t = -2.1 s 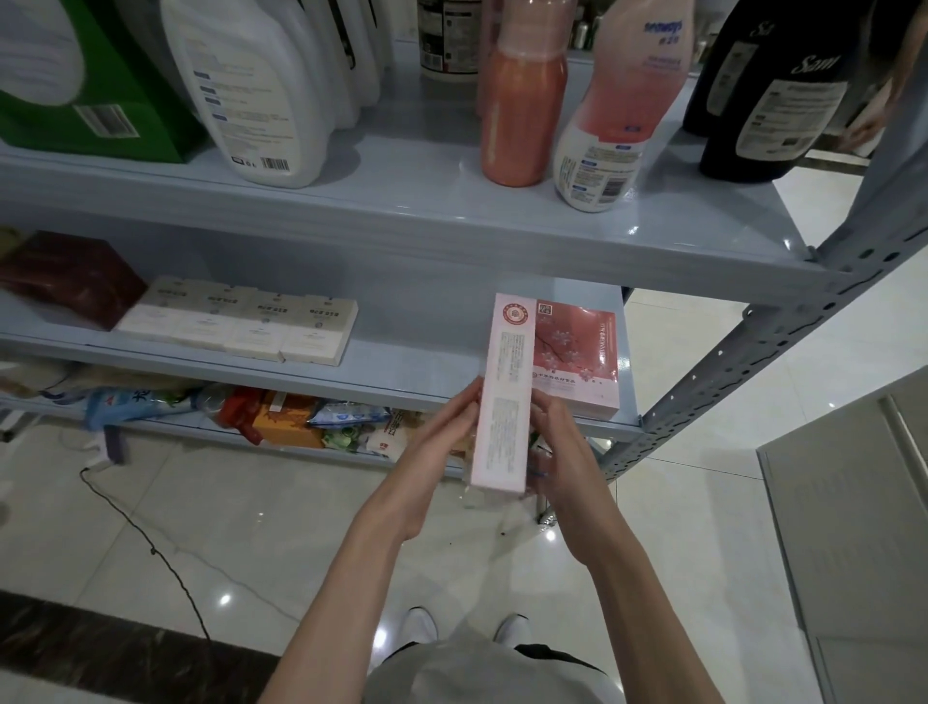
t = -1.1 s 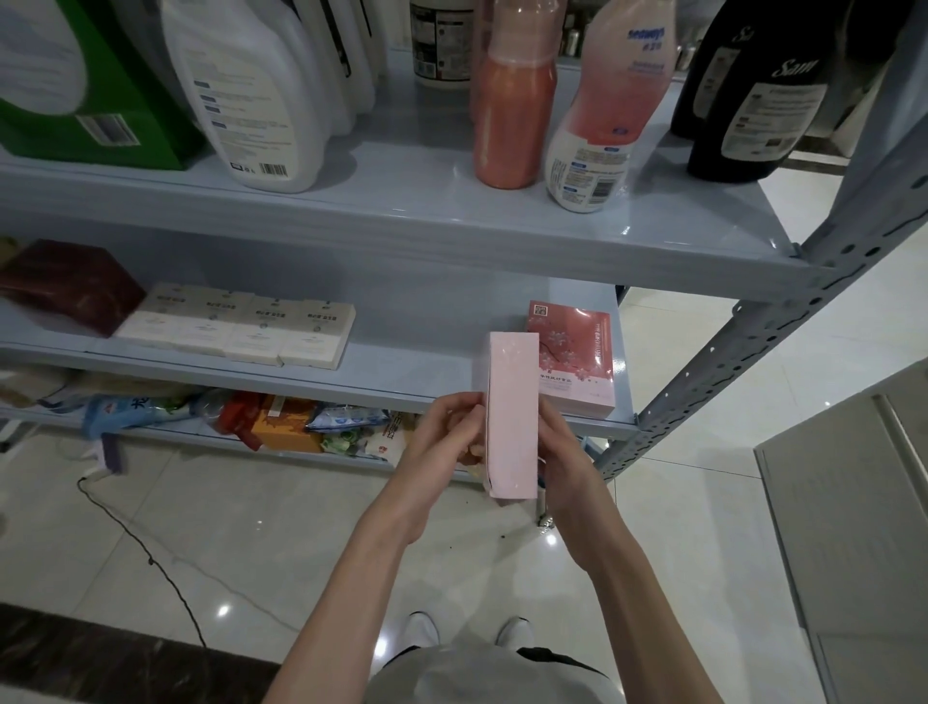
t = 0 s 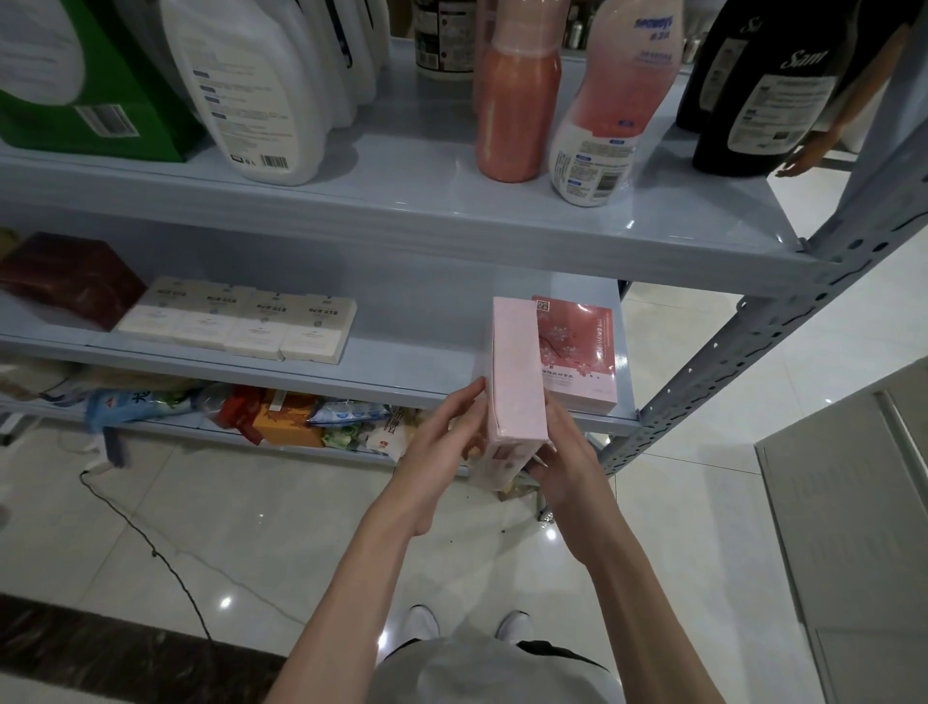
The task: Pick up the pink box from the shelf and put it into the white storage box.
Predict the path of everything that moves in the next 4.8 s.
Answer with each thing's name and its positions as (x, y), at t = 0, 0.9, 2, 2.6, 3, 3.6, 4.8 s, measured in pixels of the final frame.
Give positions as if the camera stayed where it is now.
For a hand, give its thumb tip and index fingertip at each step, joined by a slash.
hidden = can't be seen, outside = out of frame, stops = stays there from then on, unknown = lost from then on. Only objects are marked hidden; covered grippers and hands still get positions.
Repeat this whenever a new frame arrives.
pink cherry blossom box: (515, 392) (521, 413) (497, 387) (461, 402) (312, 421) outside outside
left hand: (492, 397)/(492, 376) (491, 424)/(500, 395) (459, 439)/(448, 376) (437, 450)/(394, 410) (299, 483)/(247, 454) outside outside
right hand: (537, 406)/(520, 383) (548, 399)/(559, 361) (544, 429)/(558, 383) (512, 419)/(511, 385) (368, 424)/(366, 390) outside outside

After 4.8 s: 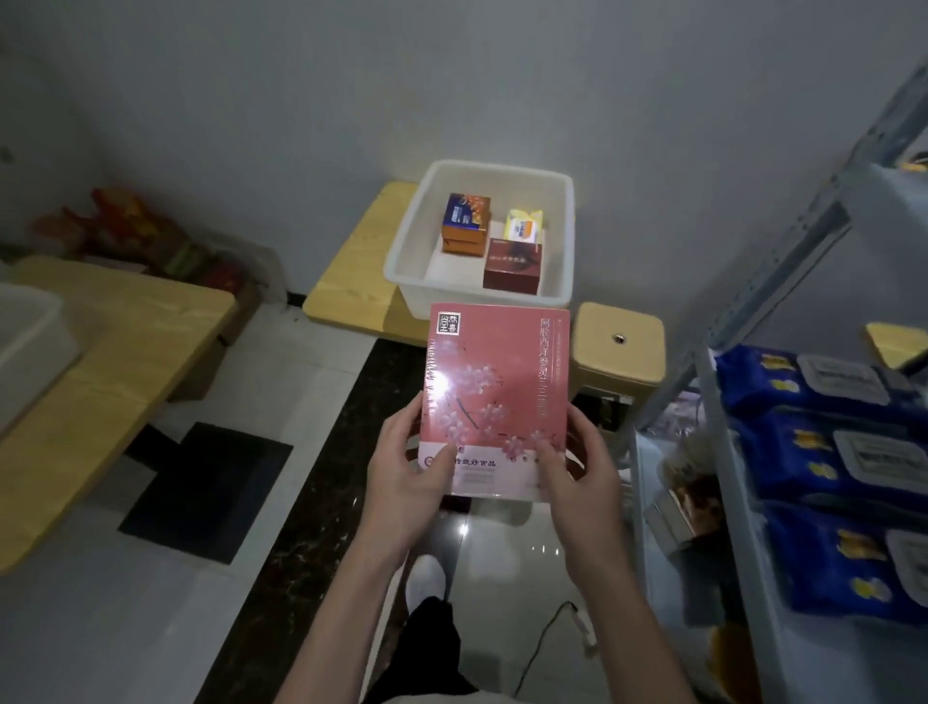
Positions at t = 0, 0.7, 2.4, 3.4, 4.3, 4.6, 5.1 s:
pink cherry blossom box: (494, 401) (436, 222) (450, 259) (455, 269) stops
left hand: (453, 445)/(428, 387) (406, 243)/(394, 214) (418, 279)/(430, 255) (430, 289)/(437, 270) (441, 168)/(442, 158) (439, 173)/(441, 162) (422, 228)/(429, 217)
right hand: (541, 435)/(560, 397) (464, 241)/(480, 222) (463, 280)/(471, 267) (473, 291)/(475, 275) (490, 179)/(493, 170) (507, 185)/(510, 170) (497, 258)/(503, 247)

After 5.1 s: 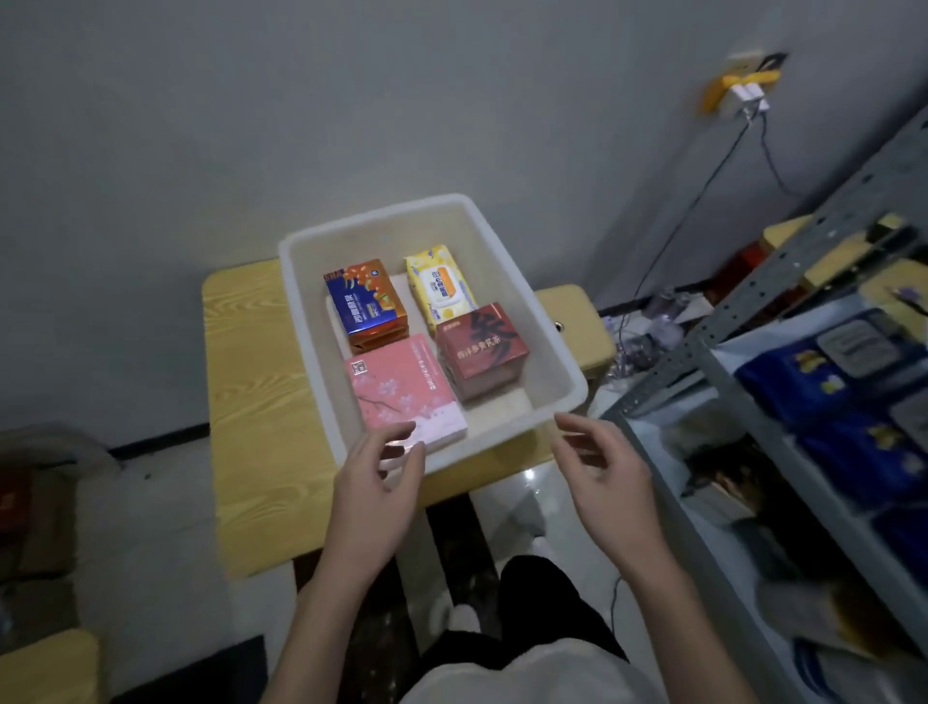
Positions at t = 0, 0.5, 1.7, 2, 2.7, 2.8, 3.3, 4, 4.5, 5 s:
left hand: (419, 446)/(421, 426) (643, 485)/(652, 468) unknown
right hand: (558, 442)/(555, 420) (806, 577)/(820, 548) unknown

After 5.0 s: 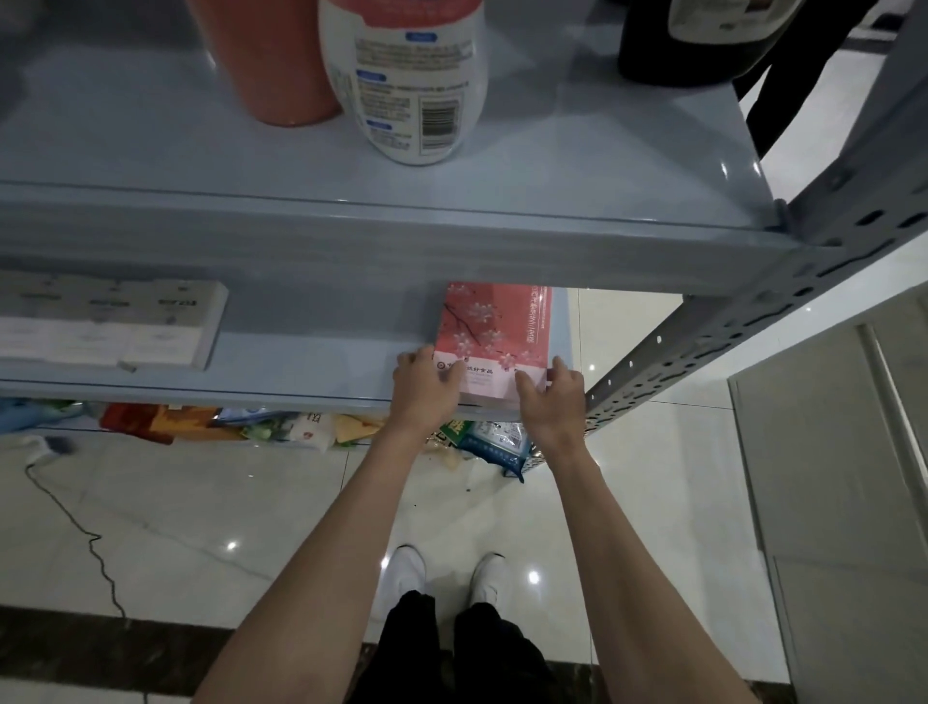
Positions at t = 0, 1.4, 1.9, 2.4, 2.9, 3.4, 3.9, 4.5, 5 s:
pink cherry blossom box: (493, 340) (448, 431) (432, 442) (372, 441) (426, 411) (458, 411) (420, 408) (415, 401) (411, 431)
left hand: (460, 364)/(447, 365) (362, 461)/(354, 453) (348, 472)/(332, 455) (316, 461)/(294, 454) (326, 440)/(325, 417) (340, 423)/(351, 382) (307, 438)/(337, 404) (347, 434)/(364, 397) (384, 478)/(375, 407)
right hand: (514, 373)/(532, 375) (492, 483)/(502, 455) (483, 485)/(483, 473) (435, 513)/(443, 464) (508, 451)/(505, 426) (533, 450)/(521, 407) (496, 435)/(487, 395) (460, 456)/(462, 411) (426, 459)/(425, 404)

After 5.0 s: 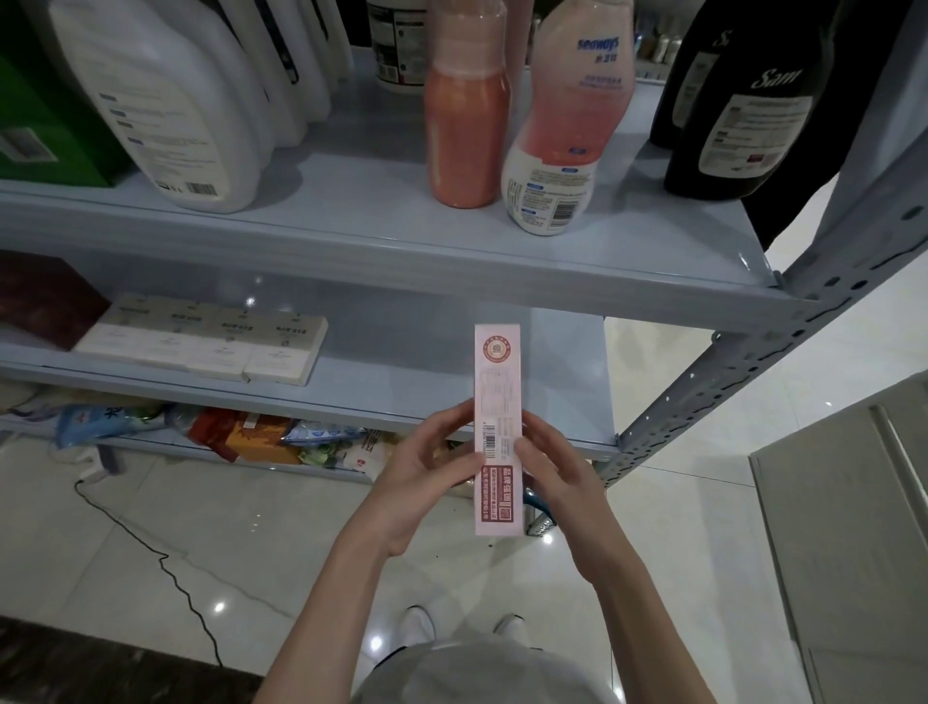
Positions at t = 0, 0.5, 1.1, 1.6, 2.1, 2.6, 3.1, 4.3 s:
pink cherry blossom box: (497, 430) (500, 434) (483, 422) (494, 431) (499, 430) (498, 425) (496, 416) (513, 414)
left hand: (484, 455)/(478, 403) (487, 473)/(477, 422) (465, 417)/(466, 417) (473, 414)/(480, 396) (476, 407)/(484, 379) (480, 434)/(492, 407) (457, 431)/(455, 423) (459, 442)/(445, 416)
right hand: (522, 439)/(515, 405) (512, 462)/(510, 417) (508, 461)/(505, 422) (519, 434)/(515, 402) (523, 428)/(517, 395) (543, 406)/(525, 423) (541, 437)/(550, 394) (552, 444)/(561, 416)

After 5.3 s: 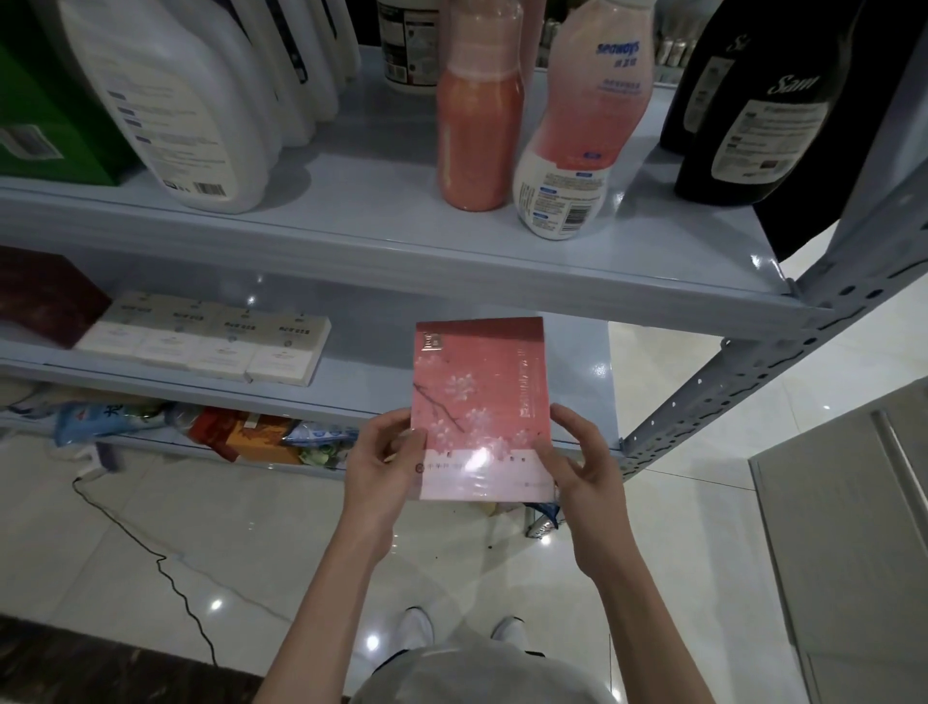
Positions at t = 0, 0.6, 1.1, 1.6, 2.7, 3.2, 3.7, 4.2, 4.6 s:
pink cherry blossom box: (483, 409) (506, 407) (500, 408) (484, 404) (499, 423) (481, 427) (489, 420) (497, 436) (495, 411)
left hand: (423, 427)/(414, 410) (428, 419)/(439, 391) (426, 422)/(439, 391) (414, 428)/(423, 395) (488, 464)/(475, 412) (475, 470)/(462, 431) (466, 407)/(481, 390) (478, 403)/(480, 374) (482, 433)/(471, 412)
right hand: (538, 440)/(549, 406) (578, 435)/(565, 407) (573, 448)/(559, 402) (558, 425)/(548, 400) (507, 450)/(509, 400) (495, 468)/(497, 414) (515, 429)/(511, 393) (526, 412)/(511, 394) (516, 424)/(512, 397)

